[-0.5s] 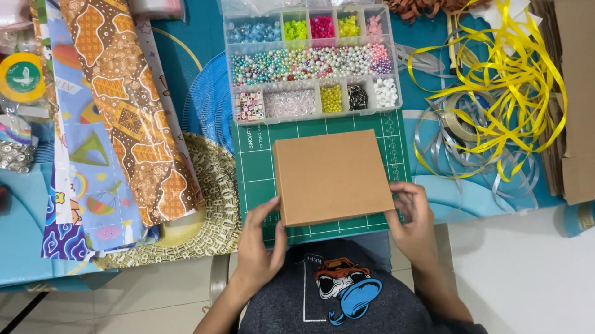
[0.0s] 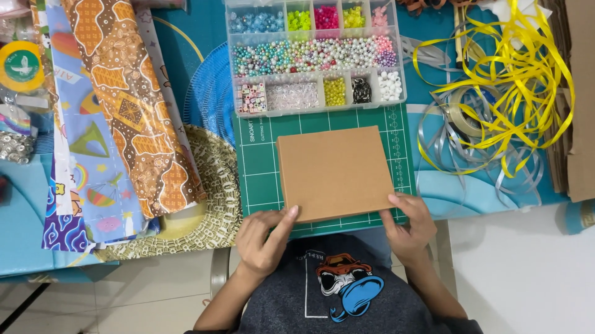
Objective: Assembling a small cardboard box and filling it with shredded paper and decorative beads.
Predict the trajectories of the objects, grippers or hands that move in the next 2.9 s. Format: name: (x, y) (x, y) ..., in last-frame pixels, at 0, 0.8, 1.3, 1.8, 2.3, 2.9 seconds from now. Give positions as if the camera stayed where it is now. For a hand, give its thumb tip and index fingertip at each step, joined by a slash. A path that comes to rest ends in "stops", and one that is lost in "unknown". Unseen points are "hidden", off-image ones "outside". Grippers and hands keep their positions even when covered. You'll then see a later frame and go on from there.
small brown cardboard box: (336, 174) (331, 174) (340, 165) (400, 153) (514, 120) (508, 117)
left hand: (291, 210)/(293, 210) (284, 214)/(291, 207) (299, 207)/(302, 200) (348, 196)/(373, 188) (353, 206)/(355, 187) (209, 154)/(176, 140)
right hand: (384, 206)/(392, 198) (377, 206)/(380, 199) (367, 217)/(387, 187) (444, 189)/(454, 185) (556, 162)/(566, 156) (561, 172)/(575, 181)

